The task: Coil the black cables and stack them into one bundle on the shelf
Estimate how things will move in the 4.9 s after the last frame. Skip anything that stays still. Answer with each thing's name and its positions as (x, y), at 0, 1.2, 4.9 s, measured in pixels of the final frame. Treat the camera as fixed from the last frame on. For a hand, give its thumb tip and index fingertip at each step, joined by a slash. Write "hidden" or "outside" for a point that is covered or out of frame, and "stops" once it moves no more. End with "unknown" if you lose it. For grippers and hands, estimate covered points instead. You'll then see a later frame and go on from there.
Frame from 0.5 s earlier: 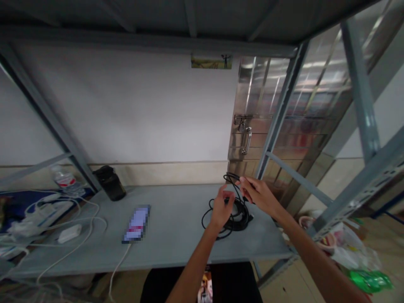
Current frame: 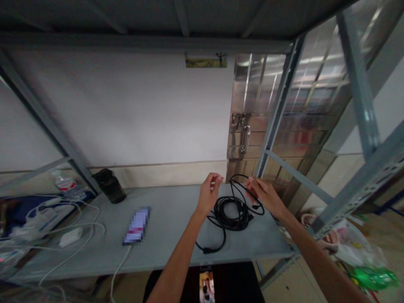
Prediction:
left hand: (223, 179)/(224, 179) (198, 174)/(198, 173) unknown
right hand: (249, 179)/(246, 188) (274, 184)/(272, 194) unknown

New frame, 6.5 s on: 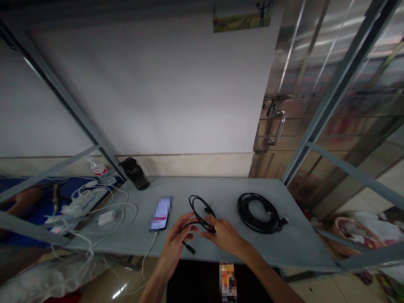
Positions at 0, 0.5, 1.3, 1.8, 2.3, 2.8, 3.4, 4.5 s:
short black cable: (202, 215) (203, 229) (217, 246) (208, 247) (201, 240) (209, 215) (202, 211) (201, 212)
left hand: (193, 225)/(193, 215) (194, 231)/(191, 212) (203, 248)/(196, 242) (216, 287)/(217, 273) (218, 261)/(221, 268) (197, 236)/(205, 236) (196, 228)/(200, 220) (193, 227)/(191, 219)
right hand: (200, 235)/(202, 224) (215, 230)/(217, 248) (240, 236)/(227, 239) (206, 257)/(206, 243) (211, 249)/(211, 246) (221, 232)/(211, 226) (251, 238)/(244, 231) unknown

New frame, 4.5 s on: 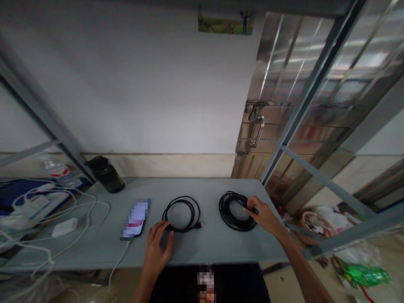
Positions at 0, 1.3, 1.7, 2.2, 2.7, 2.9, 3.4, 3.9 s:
long black cable: hidden (244, 204) (243, 204) (241, 209) (245, 204) (248, 204) (251, 201) (252, 202)
left hand: (172, 232)/(170, 224) (170, 232)/(168, 225) (170, 233)/(169, 226) (170, 233)/(168, 226) (170, 233)/(169, 226) (170, 233)/(169, 226) (169, 233)/(168, 226) (232, 206)/(228, 193)

